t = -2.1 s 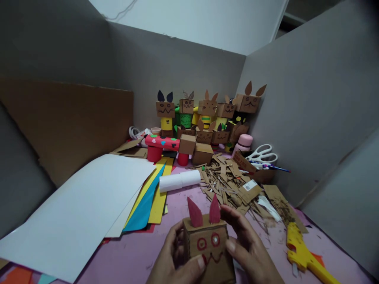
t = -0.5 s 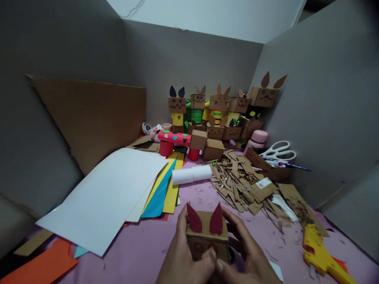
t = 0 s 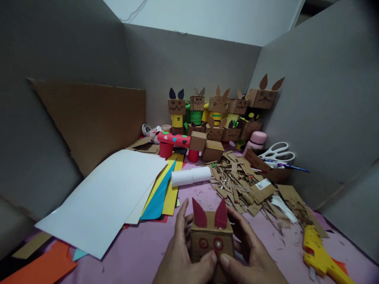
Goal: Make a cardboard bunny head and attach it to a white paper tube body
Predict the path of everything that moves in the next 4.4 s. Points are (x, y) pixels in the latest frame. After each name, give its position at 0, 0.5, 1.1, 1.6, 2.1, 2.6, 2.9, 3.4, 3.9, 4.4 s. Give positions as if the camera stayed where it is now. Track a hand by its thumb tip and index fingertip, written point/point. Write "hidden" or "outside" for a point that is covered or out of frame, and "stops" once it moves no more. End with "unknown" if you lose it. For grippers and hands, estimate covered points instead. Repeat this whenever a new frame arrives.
cardboard bunny head with red ears: (211, 239) (209, 241) (207, 227) (208, 232) (212, 238) stops
left hand: (214, 243)/(188, 200) (209, 244)/(187, 203) (202, 225)/(181, 200) (206, 228)/(185, 203) (208, 237)/(188, 208) (216, 252)/(196, 213) (218, 253)/(196, 214) (219, 252)/(197, 213) (217, 255)/(196, 212) (215, 250)/(193, 211)
right hand: (224, 253)/(223, 208) (223, 252)/(221, 207) (238, 205)/(232, 200) (228, 212)/(223, 215) (234, 216)/(234, 221) (224, 235)/(219, 242) (222, 237)/(218, 240) (220, 239)/(214, 233) (224, 240)/(216, 237) (232, 238)/(216, 234)

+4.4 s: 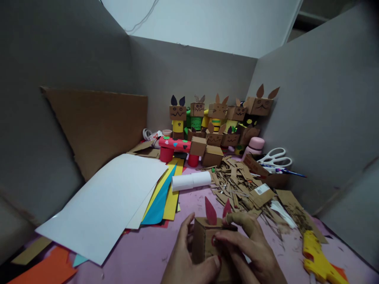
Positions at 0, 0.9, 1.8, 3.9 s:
left hand: (216, 254)/(194, 215) (216, 251)/(193, 214) (214, 248)/(191, 214) (196, 226)/(188, 204)
right hand: (233, 242)/(217, 237) (232, 243)/(217, 237) (223, 250)/(212, 240) (231, 241)/(230, 209)

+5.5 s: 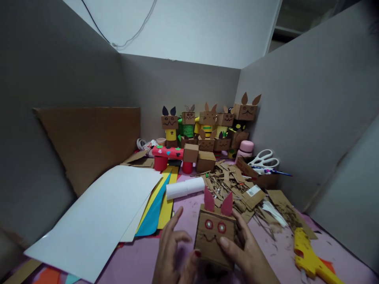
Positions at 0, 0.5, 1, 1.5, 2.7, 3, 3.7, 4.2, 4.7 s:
cardboard bunny head with red ears: (216, 236) (209, 248) (210, 249) (209, 254) (215, 251) (208, 252) (209, 249) (207, 248) (172, 215)
right hand: (224, 237)/(227, 208) (219, 252)/(215, 214) (219, 247)/(215, 213) (217, 251)/(213, 215) (223, 261)/(220, 219) (219, 250)/(210, 220) (215, 250)/(210, 218) (217, 242)/(212, 215) outside

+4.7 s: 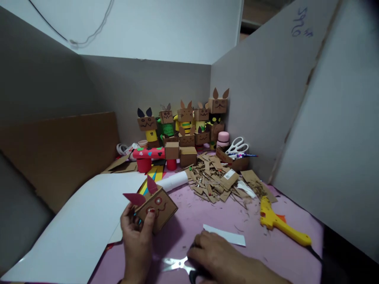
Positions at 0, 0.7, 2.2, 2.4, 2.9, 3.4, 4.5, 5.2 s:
cardboard bunny head with red ears: (155, 211) (166, 221) hidden (154, 211) (164, 216) (173, 217) (194, 232) (194, 232)
long white paper tube: (169, 183) (169, 183) (169, 183) (169, 183) (169, 183) (169, 183) (162, 189) (160, 188)
white paper strip: (224, 235) (203, 207) (184, 225) (184, 225) (173, 176) (171, 181) stops
left hand: (152, 207)/(134, 200) (153, 219)/(145, 204) unknown
right hand: outside/(192, 267) (208, 211)/(211, 212) (230, 153)/(232, 151) (206, 175)/(207, 174) (175, 182)/(178, 184) (176, 207)/(178, 191) (209, 218)/(199, 200) (190, 179)/(189, 181)

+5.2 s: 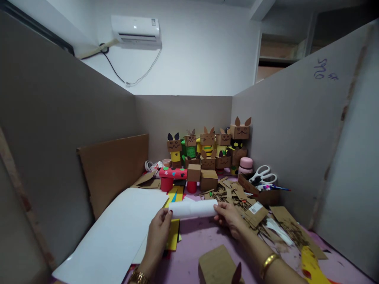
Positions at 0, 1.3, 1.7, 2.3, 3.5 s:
long white paper tube: (184, 209) (188, 202) (187, 200) (189, 202) (190, 202)
short white paper tube: (208, 207) hidden (223, 219) (223, 217) (210, 233)
left hand: (172, 209)/(174, 213) (180, 197)/(184, 198) (181, 183)/(184, 182) (188, 222)/(193, 226) (207, 247)/(196, 212)

